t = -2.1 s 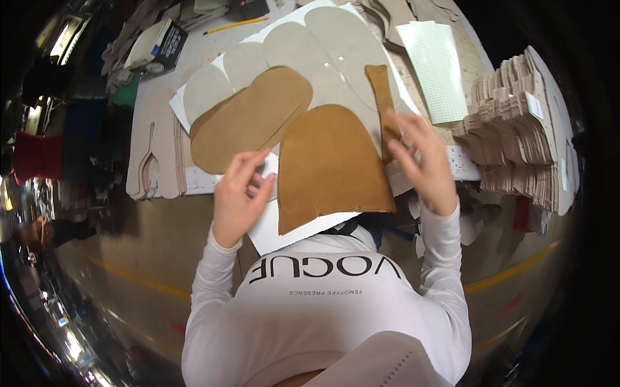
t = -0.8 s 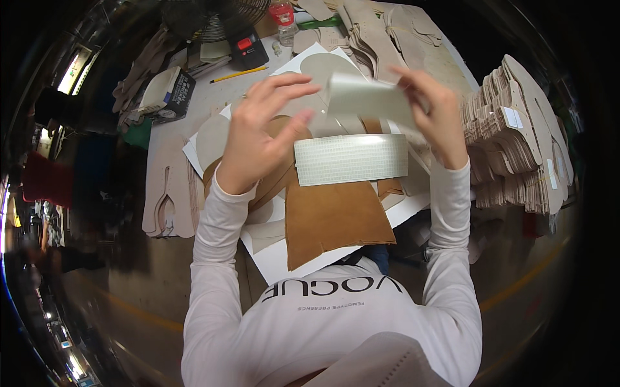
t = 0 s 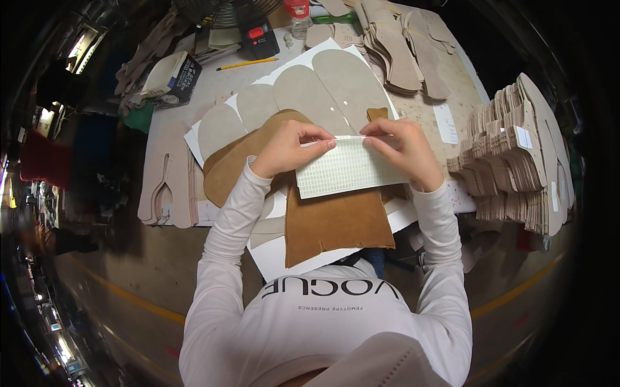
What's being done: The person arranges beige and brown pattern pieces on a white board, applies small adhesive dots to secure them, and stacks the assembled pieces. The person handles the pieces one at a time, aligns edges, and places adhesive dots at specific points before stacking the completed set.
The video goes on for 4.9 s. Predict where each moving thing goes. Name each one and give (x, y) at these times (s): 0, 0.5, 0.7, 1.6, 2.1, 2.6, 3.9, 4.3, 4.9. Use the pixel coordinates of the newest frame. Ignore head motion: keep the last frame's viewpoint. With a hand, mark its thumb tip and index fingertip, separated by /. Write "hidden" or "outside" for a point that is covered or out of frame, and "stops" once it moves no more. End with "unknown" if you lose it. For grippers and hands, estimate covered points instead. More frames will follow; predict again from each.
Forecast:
pale green sticker sheet: (351, 167) (340, 168) (336, 170) (337, 177) (332, 177) (334, 181) (405, 117) stops
pale green sticker sheet: (225, 37) (225, 37) (225, 37) (225, 37) (226, 38) (203, 44) (320, 185) stops
left hand: (332, 148)/(332, 145) (332, 146)/(333, 144) (331, 151)/(329, 149) (312, 158)/(314, 142) (214, 48)/(198, 47) (184, 48)/(182, 48) (300, 179)/(298, 169) (295, 171)/(295, 169) (300, 174)/(299, 172)
right hand: (370, 142)/(368, 132) (362, 141)/(364, 136) (360, 143)/(362, 139) (369, 139)/(378, 113) (373, 154)/(377, 134) (354, 158)/(350, 122) (340, 160)/(312, 130) (331, 161)/(307, 138) (329, 166)/(301, 143)

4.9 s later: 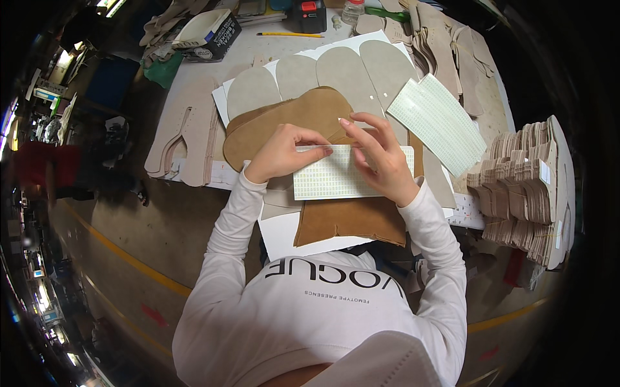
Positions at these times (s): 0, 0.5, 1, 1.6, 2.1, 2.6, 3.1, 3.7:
pale green sticker sheet: (349, 172) (370, 145) (442, 129) stops
left hand: (330, 153)/(328, 151) (320, 128)/(323, 108) (383, 186)/(391, 181) (389, 201)/(397, 194) (391, 197)/(395, 192) (387, 195)/(390, 190) (386, 197)/(390, 193) (387, 210)/(391, 195)
right hand: (360, 151)/(342, 121) (406, 135)/(402, 102) (419, 197)/(423, 191) (406, 206)/(410, 201) (406, 207)/(407, 199) (400, 209)/(404, 181) (408, 210)/(419, 179) (421, 195)/(429, 176)

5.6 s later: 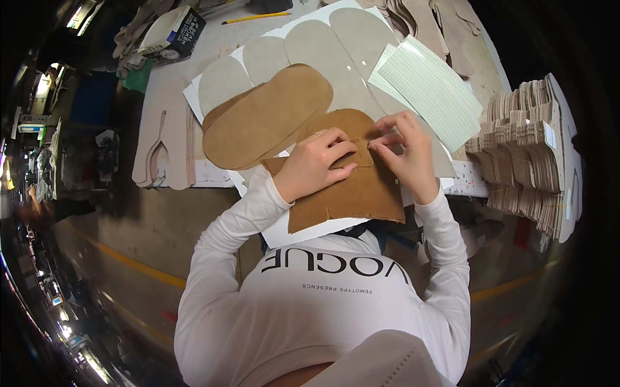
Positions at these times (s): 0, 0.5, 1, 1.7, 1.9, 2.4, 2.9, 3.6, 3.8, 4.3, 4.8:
narrow brown suede strips: (325, 160) (326, 160) (326, 161) (318, 159) (316, 164) (298, 169) (342, 156) stops
brown suede oval insole: (267, 116) (267, 116) (267, 116) (267, 116) (267, 116) (269, 116) (270, 94) (280, 142) (279, 140) (286, 140) (286, 142)
brown suede oval insole: hidden hidden hidden hidden hidden (274, 146) (253, 138) (269, 194) stops
left hand: (351, 166)/(351, 150) (348, 161)/(353, 150) (348, 161)/(351, 153) (351, 165)/(356, 143) (350, 173)/(356, 144) (267, 165)/(273, 163) (208, 121)/(250, 88) (219, 132)/(223, 119) (270, 171)/(271, 134) (266, 179)/(278, 132) (267, 180)/(281, 134)
right hand: (374, 144)/(379, 126) (378, 153)/(377, 136) (377, 149)/(362, 106) (366, 139)/(344, 99) (370, 114)/(347, 83) (292, 89)/(286, 67) (265, 55)/(242, 58) (303, 202)/(281, 179) (312, 197)/(297, 180) (307, 206)/(307, 192) (309, 208)/(309, 193)

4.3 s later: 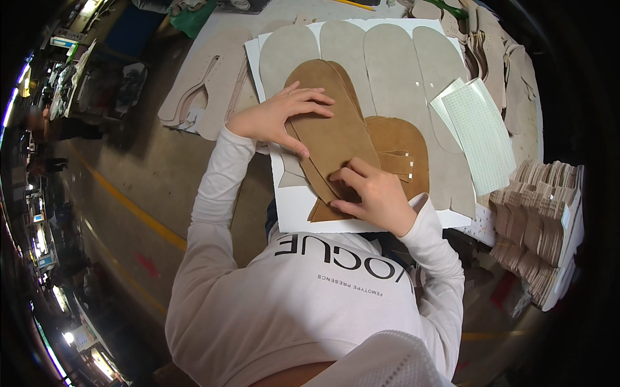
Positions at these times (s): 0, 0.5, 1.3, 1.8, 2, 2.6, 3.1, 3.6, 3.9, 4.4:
brown suede oval insole: (334, 128) (333, 129) (333, 129) (395, 105) (386, 122) (385, 124) (330, 134) (329, 136) (331, 138) (408, 111)
brown suede oval insole: (315, 174) (315, 174) (315, 174) (315, 174) (315, 174) (315, 174) (315, 174) (320, 140) (324, 141) (412, 109)
left hand: (304, 158)/(331, 117) (304, 159)/(333, 119) (305, 158)/(333, 117) (339, 50)/(343, 39) (362, 56)/(356, 51) (359, 62)/(353, 49) (291, 83)/(290, 68) (298, 74)/(295, 58) (311, 75)/(304, 63) (375, 57)/(368, 45)
right hand: (336, 198)/(341, 184) (338, 201)/(342, 186) (348, 195)/(344, 186) (448, 158)/(451, 146) (419, 176)/(424, 162) (417, 181)/(417, 173) (369, 192)/(370, 186) (371, 182)/(378, 163) (363, 183)/(364, 149) (437, 162)/(444, 137)

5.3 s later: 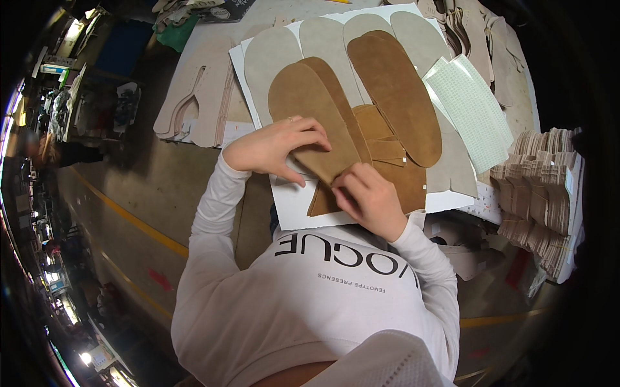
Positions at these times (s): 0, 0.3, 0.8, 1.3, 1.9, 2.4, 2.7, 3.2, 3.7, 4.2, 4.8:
pale green sticker sheet: (471, 111) (471, 111) (471, 111) (471, 111) (471, 111) (471, 111) (471, 111) (464, 101) (482, 82) (455, 102) (445, 100)
brown suede oval insole: (312, 114) (368, 115) (363, 117) (329, 121) (323, 131) (405, 93) (406, 96) (407, 108) stops
brown suede oval insole: (341, 102) (341, 102) (341, 102) (341, 102) (327, 122) (404, 91) (402, 94) hidden hidden hidden hidden
left hand: (300, 177)/(323, 149) (304, 70)/(304, 59) (306, 31)/(302, 28) (293, 61)/(291, 49) (294, 86)/(289, 70) (368, 50)/(367, 34) (376, 42)/(372, 23) (436, 63)/(434, 47) (436, 48)/(439, 51) (399, 69)/(397, 62) (391, 70)/(393, 64)
right hand: (338, 189)/(340, 183) (433, 151)/(440, 141) (409, 172)/(409, 162) (374, 187)/(374, 180) (361, 185)/(361, 171) (442, 151)/(441, 140) (456, 142)/(464, 121) (475, 106)/(484, 94) (487, 109)/(490, 100) (421, 77)/(420, 68) (398, 66)/(402, 62)

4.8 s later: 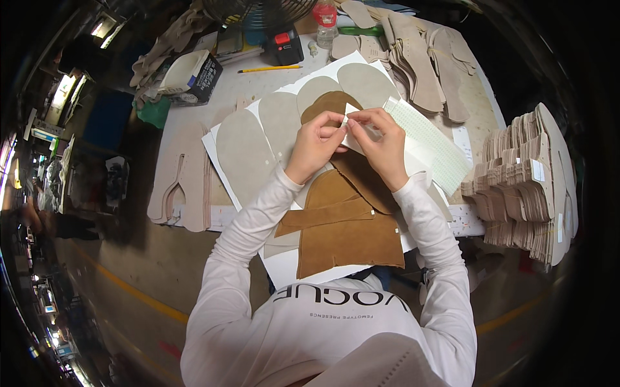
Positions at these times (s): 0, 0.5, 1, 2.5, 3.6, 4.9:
pale green sticker sheet: (399, 143) (402, 140) (405, 141) (419, 104) (445, 119) (445, 119)
brown suede oval insole: (358, 166) (358, 166) (358, 166) (358, 166) (340, 137) (344, 121)
left hand: (345, 129)/(346, 122) (347, 131)/(349, 124) (347, 131)/(350, 126) (336, 113)/(342, 102) (374, 208)/(374, 200) (370, 187)/(371, 187)
right hand: (350, 125)/(353, 119) (353, 125)/(357, 120) (359, 124)/(359, 117) (437, 108)/(428, 84) (345, 159)/(347, 154) (403, 115)/(401, 100)

